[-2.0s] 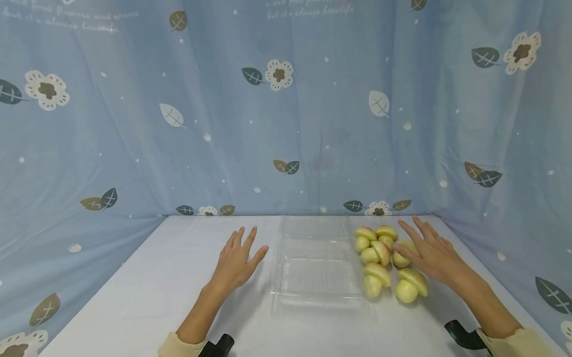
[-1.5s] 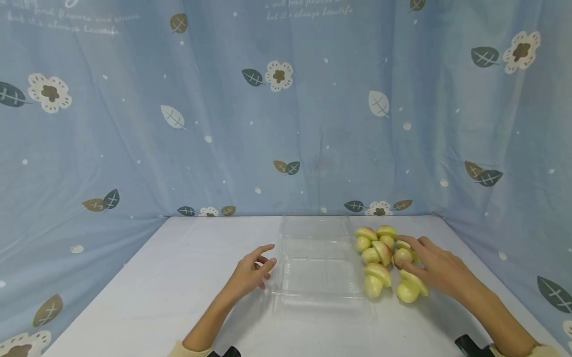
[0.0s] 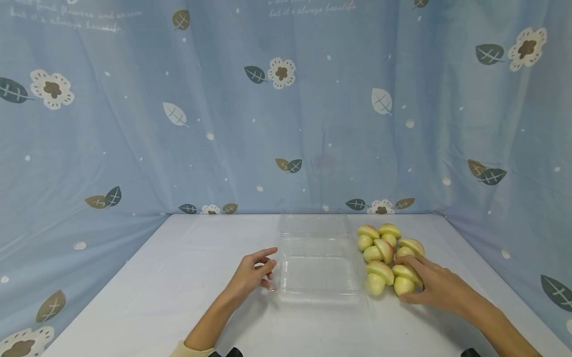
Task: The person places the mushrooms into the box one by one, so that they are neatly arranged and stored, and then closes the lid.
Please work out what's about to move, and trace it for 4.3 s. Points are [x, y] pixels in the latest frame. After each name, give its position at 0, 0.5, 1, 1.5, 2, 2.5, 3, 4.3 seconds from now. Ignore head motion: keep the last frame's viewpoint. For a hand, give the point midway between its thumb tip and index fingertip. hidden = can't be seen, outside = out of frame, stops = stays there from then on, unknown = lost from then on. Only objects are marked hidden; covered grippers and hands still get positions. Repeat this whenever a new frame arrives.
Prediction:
pale yellow toy mushroom: [406, 280] [406, 279] [406, 280] [406, 276] [408, 270] [401, 259] [394, 254] [346, 239]
right hand: [398, 283] [398, 282] [398, 282] [399, 278] [402, 273] [395, 263] [388, 257] [338, 244]

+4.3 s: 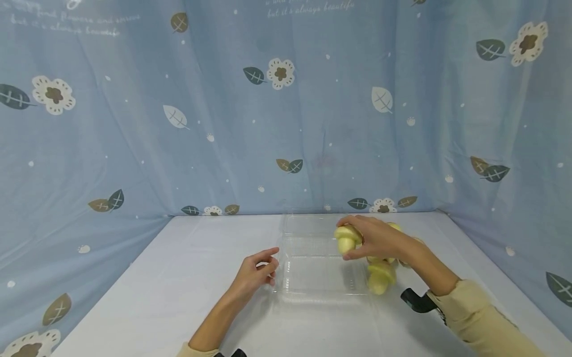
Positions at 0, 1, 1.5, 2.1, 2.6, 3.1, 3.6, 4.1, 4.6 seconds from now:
pale yellow toy mushroom: [347, 239] [316, 242] [303, 245] [295, 257] stops
right hand: [339, 244] [309, 248] [296, 251] [290, 264] [289, 262] [291, 258] [291, 256] [321, 244] [356, 250]

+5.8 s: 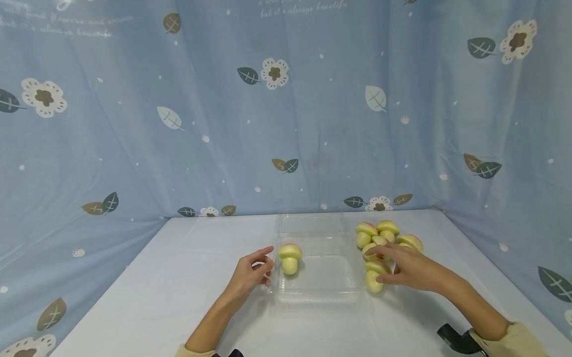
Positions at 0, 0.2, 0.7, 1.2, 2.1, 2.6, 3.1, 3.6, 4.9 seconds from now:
pale yellow toy mushroom: [376, 275] [376, 275] [376, 275] [375, 275] [379, 274] [379, 274] [378, 272] [376, 260] [340, 242]
right hand: [371, 270] [370, 272] [371, 273] [369, 279] [371, 280] [371, 280] [370, 277] [370, 266] [332, 248]

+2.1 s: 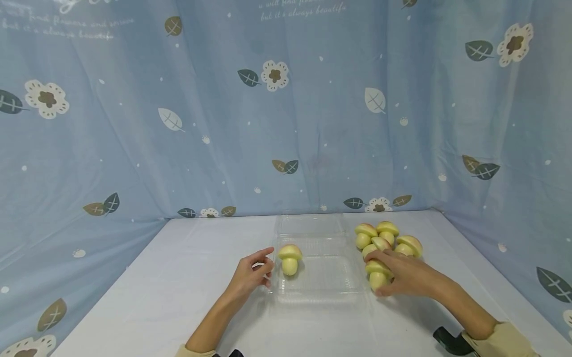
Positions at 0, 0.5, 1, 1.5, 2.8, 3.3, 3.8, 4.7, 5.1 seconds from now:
pale yellow toy mushroom: [378, 275] [378, 274] [377, 272] [376, 261] [340, 243] [331, 245] [322, 251] [312, 256] [311, 257]
right hand: [370, 280] [370, 281] [369, 277] [370, 266] [332, 248] [323, 251] [315, 257] [307, 263] [305, 263]

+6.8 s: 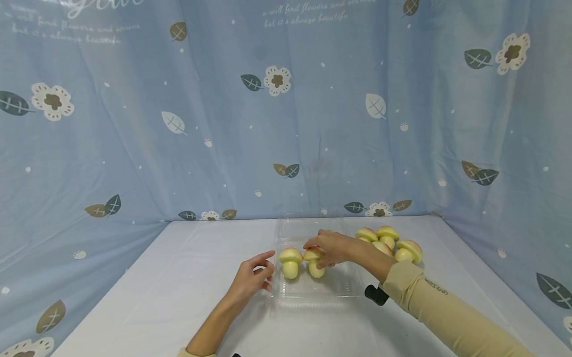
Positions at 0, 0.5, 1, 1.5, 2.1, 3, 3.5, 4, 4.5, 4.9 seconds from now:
right hand: [309, 262] [310, 260] [311, 260] [315, 257] [329, 252] [363, 246] [374, 244] [392, 237] [398, 242] [400, 249]

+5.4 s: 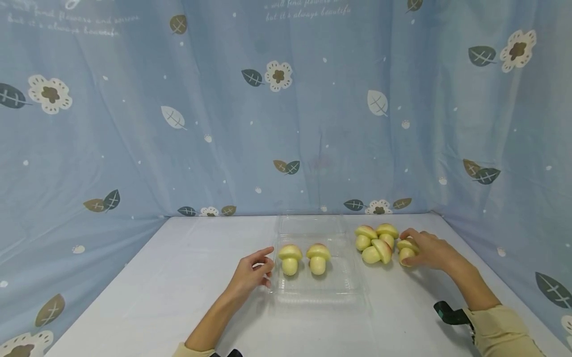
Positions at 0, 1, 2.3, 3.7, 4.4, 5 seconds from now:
pale yellow toy mushroom: [408, 252] [407, 253] [414, 241] [384, 240] [353, 248] [342, 253]
right hand: [403, 254] [405, 256] [411, 246] [380, 243] [348, 253] [337, 258]

